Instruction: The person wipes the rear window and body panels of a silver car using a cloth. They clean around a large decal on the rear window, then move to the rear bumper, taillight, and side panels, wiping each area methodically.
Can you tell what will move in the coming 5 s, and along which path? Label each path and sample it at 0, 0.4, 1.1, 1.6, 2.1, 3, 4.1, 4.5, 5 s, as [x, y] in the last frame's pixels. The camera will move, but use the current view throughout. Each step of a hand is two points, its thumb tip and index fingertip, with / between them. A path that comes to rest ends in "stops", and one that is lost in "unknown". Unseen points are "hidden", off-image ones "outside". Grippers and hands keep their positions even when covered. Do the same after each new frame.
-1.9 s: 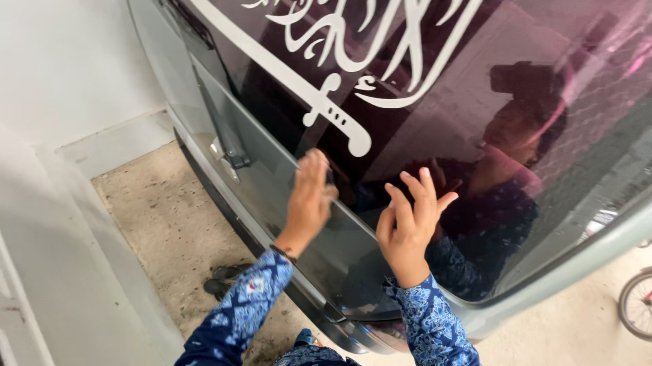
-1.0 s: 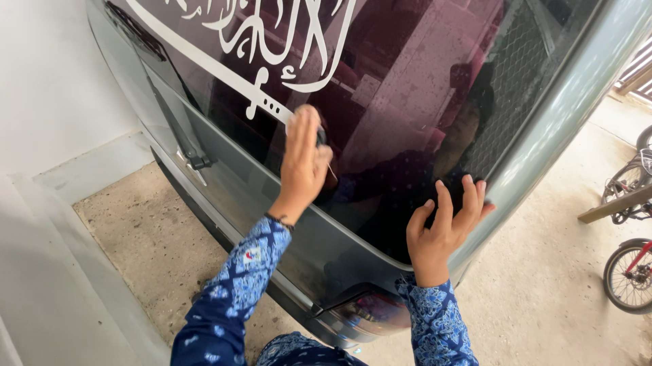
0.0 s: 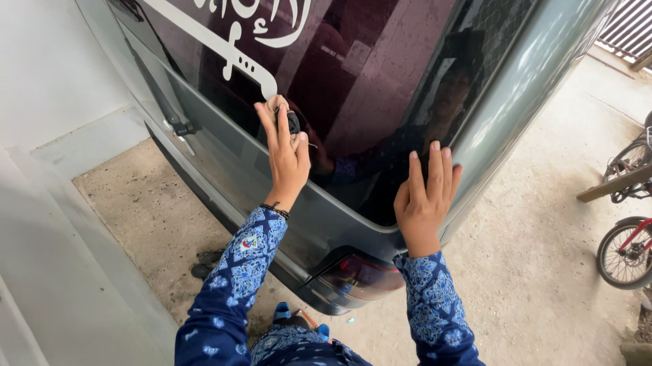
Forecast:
tan and black cleaning cloth: [284, 117] [328, 180] [271, 146] [311, 175] [311, 194] [304, 207] [219, 167] [179, 120] [259, 209]
left hand: [304, 134]/[284, 103] [348, 203]/[332, 170] [289, 158]/[271, 135] [316, 196]/[311, 171] [323, 216]/[314, 191] [310, 223]/[305, 200] [235, 177]/[214, 159] [186, 125]/[172, 109] [272, 219]/[250, 201]
right hand: [417, 179]/[414, 154] [418, 184]/[416, 160] [416, 191]/[413, 167] [417, 197]/[413, 174] [380, 224]/[379, 208] [371, 224]/[372, 207] [306, 212]/[301, 196] [306, 214]/[300, 197] [328, 224]/[321, 210]

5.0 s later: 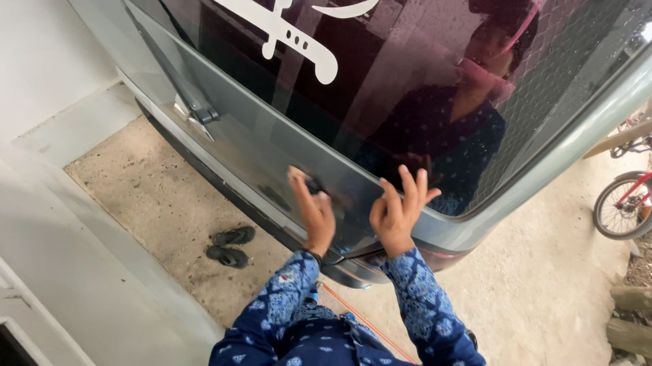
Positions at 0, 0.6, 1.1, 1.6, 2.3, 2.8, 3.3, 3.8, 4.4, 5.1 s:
tan and black cleaning cloth: [308, 183] [343, 160] [416, 188] [488, 222] [420, 168] [352, 158] [406, 144] [470, 91] [504, 81] [479, 31]
left hand: [322, 193]/[298, 175] [358, 174]/[341, 153] [419, 204]/[422, 181] [478, 242]/[500, 229] [418, 183]/[410, 153] [348, 179]/[303, 125] [316, 150]/[289, 119] [365, 148]/[344, 117] [398, 170]/[382, 148] [353, 161]/[341, 143]
right hand: [389, 195]/[382, 180] [492, 248]/[489, 232] [512, 255]/[510, 237] [518, 255]/[518, 240] [456, 215]/[456, 194] [352, 174]/[352, 149] [395, 158]/[389, 140] [417, 113]/[431, 73] [454, 119]/[472, 75] [437, 56]/[463, 9]

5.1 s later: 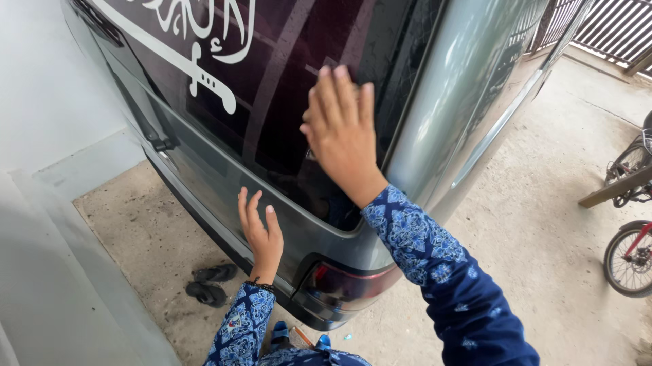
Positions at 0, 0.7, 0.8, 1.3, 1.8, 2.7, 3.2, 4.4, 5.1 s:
tan and black cleaning cloth: [336, 102] outside outside outside outside outside outside outside outside
left hand: [270, 206]/[261, 191] [199, 146]/[192, 134] [192, 141]/[185, 129] [159, 115]/[152, 106] [161, 113]/[145, 105] [179, 35]/[174, 21] outside outside outside
right hand: [308, 121]/[315, 87] outside outside outside outside outside outside outside outside

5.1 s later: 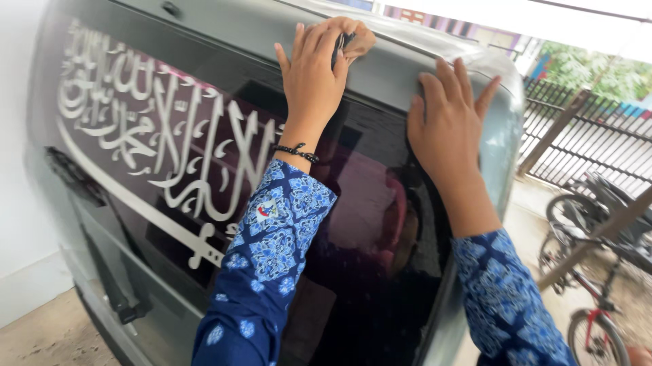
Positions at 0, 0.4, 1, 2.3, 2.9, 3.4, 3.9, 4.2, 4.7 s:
tan and black cleaning cloth: [351, 41] [267, 15] [342, 38] [184, 93] [265, 170] [282, 220] [193, 219] [229, 279] [227, 319]
left hand: [342, 55]/[338, 28] [266, 29]/[255, 4] [350, 46]/[341, 31] [192, 102]/[180, 85] [258, 159]/[253, 143] [277, 226]/[271, 199] [199, 223]/[182, 210] [236, 284]/[215, 270] [229, 324]/[210, 311]
right hand: [418, 98]/[422, 76] [399, 112]/[409, 85] [397, 121]/[410, 95] [390, 119]/[398, 101] [396, 148]/[389, 136] [324, 233]/[323, 218] [330, 234]/[328, 225] [335, 238]/[328, 230] [346, 276]/[339, 269]

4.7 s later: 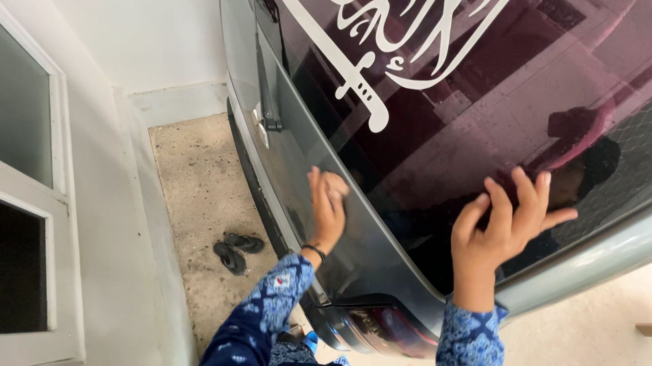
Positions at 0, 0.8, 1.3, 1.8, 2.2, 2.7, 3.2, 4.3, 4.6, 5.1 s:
tan and black cleaning cloth: [334, 187] [272, 228] [274, 243] [274, 191] [250, 102] [257, 43] [253, 16] [260, 32] [267, 16] [254, 1]
left hand: [334, 192]/[323, 174] [277, 225]/[265, 215] [253, 234]/[272, 222] [214, 220]/[233, 212] [199, 208]/[218, 203] [177, 168]/[193, 170] [196, 114]/[209, 118] [206, 14]/[214, 15] [209, 15]/[216, 18] [211, 21]/[218, 23]
right hand: [487, 199]/[484, 188] [409, 245]/[406, 233] [278, 245]/[283, 224] [279, 192]/[278, 179] [247, 120]/[243, 96] [251, 49]/[256, 24] [249, 24]/[250, 2] [263, 28]/[262, 27] [267, 10]/[274, 8] [246, 8]/outside

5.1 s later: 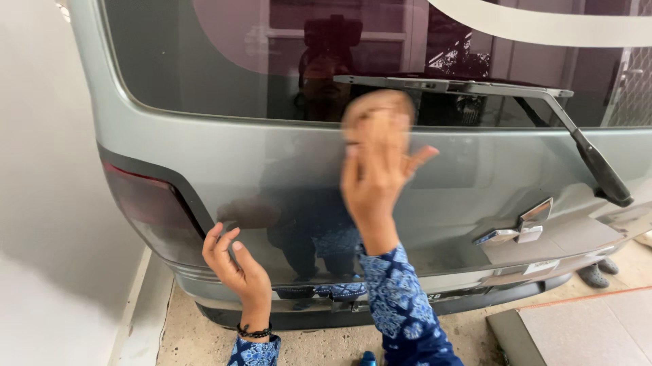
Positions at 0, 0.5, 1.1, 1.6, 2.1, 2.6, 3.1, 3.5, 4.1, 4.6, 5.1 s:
tan and black cleaning cloth: [377, 122] [290, 132] [237, 99] [211, 38] [200, 33] [248, 19] [192, 164] [152, 132] [180, 125] [235, 142] [123, 139]
left hand: [236, 243]/[237, 231] [292, 262]/[264, 248] [286, 249]/[256, 237] [215, 191]/[169, 176] [216, 186]/[180, 169] [210, 186]/[175, 172] [182, 232]/[150, 225] [173, 293]/[145, 290] [167, 297]/[157, 284] [161, 301]/[151, 286] [142, 293]/[135, 277]
right hand: [358, 145]/[369, 118] [288, 167]/[271, 133] [242, 130]/[213, 103] [200, 68]/[177, 35] [200, 69]/[169, 37] [240, 42]/[229, 10] [197, 193]/[168, 175] [149, 163]/[123, 139] [176, 155]/[154, 130] [223, 167]/[213, 138] [116, 156]/[91, 130]

